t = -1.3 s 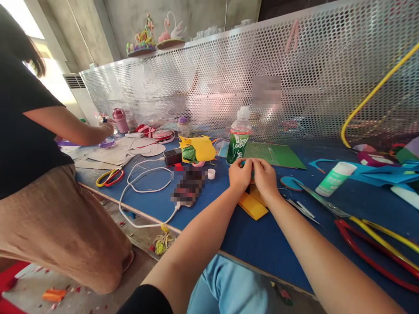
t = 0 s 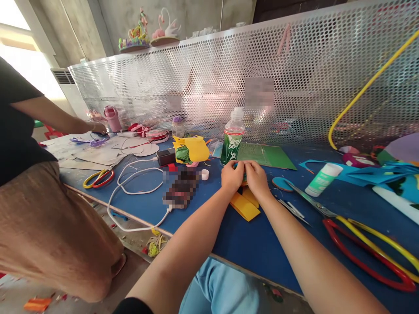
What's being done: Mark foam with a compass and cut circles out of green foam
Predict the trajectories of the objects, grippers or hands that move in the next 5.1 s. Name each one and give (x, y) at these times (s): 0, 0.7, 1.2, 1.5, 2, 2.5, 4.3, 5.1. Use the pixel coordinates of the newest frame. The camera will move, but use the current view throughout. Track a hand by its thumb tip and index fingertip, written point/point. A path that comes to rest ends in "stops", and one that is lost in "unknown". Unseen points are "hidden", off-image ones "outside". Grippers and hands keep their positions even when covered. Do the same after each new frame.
multicolored bundle of foam scraps: (243, 172) (244, 173) (244, 173) (246, 174) (246, 174) (246, 174) (252, 181) (252, 181)
left hand: (241, 163)/(245, 164) (241, 162)/(245, 164) (241, 163)/(245, 164) (242, 162)/(245, 163) (242, 161)/(246, 163) (240, 160)/(244, 162) (229, 159)/(231, 150) (257, 157)/(259, 155)
right hand: (246, 161)/(242, 164) (246, 161)/(242, 165) (246, 161)/(242, 165) (247, 160)/(242, 164) (246, 160)/(242, 163) (249, 159)/(243, 161) (272, 149)/(268, 161) (265, 146)/(252, 152)

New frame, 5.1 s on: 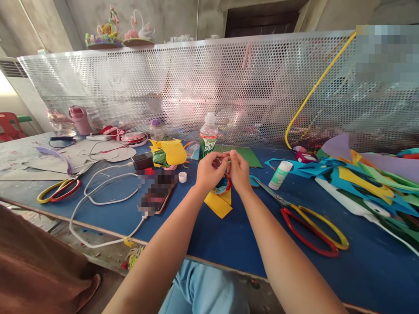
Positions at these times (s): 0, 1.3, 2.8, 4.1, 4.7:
left hand: (226, 160)/(228, 158) (226, 161)/(228, 162) (220, 155)/(224, 155) (219, 158)/(221, 160) (220, 165)/(223, 168)
right hand: (233, 150)/(223, 155) (229, 153)/(224, 159) (229, 154)/(223, 163) (233, 152)/(225, 160) (222, 159)/(218, 163)

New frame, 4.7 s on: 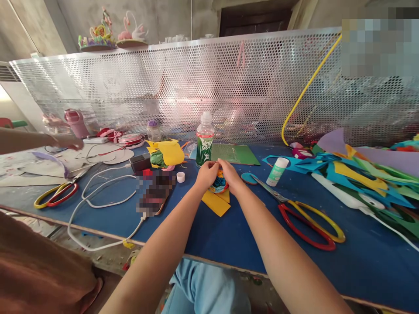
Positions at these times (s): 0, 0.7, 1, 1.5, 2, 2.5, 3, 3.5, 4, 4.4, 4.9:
multicolored bundle of foam scraps: (219, 181) (218, 180) (219, 179) (216, 178) (217, 174) (217, 170) (220, 164) stops
left hand: (218, 164)/(220, 166) (216, 163)/(218, 169) (215, 161)/(218, 168) (214, 157)/(223, 164) (214, 159)/(218, 163) (215, 158)/(218, 160) (225, 159)/(220, 159) (217, 155)/(214, 153) (213, 156)/(213, 154) (223, 157)/(221, 160) (222, 158)/(216, 155)
right hand: (219, 158)/(215, 162) (222, 161)/(214, 166) (224, 161)/(216, 166) (220, 154)/(212, 161) (224, 152)/(216, 156) (219, 157)/(215, 161) (231, 151)/(223, 156) (229, 151)/(222, 155) (225, 154)/(223, 156) (227, 154)/(224, 156) (224, 153)/(218, 158)

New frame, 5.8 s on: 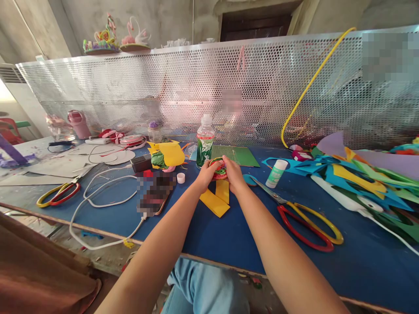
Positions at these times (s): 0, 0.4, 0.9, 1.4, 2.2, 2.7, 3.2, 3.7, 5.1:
left hand: (223, 160)/(221, 161) (221, 159)/(220, 162) (215, 155)/(218, 160) (212, 156)/(213, 159) (212, 159)/(214, 161) (213, 159)/(214, 161) (209, 154)/(213, 158) (222, 159)/(218, 160) (227, 164)/(218, 160)
right hand: (223, 155)/(220, 161) (223, 154)/(221, 161) (219, 156)/(218, 160) (219, 155)/(214, 161) (219, 159)/(212, 164) (219, 159)/(212, 164) (219, 156)/(215, 160) (227, 151)/(218, 158) (226, 154)/(221, 163)

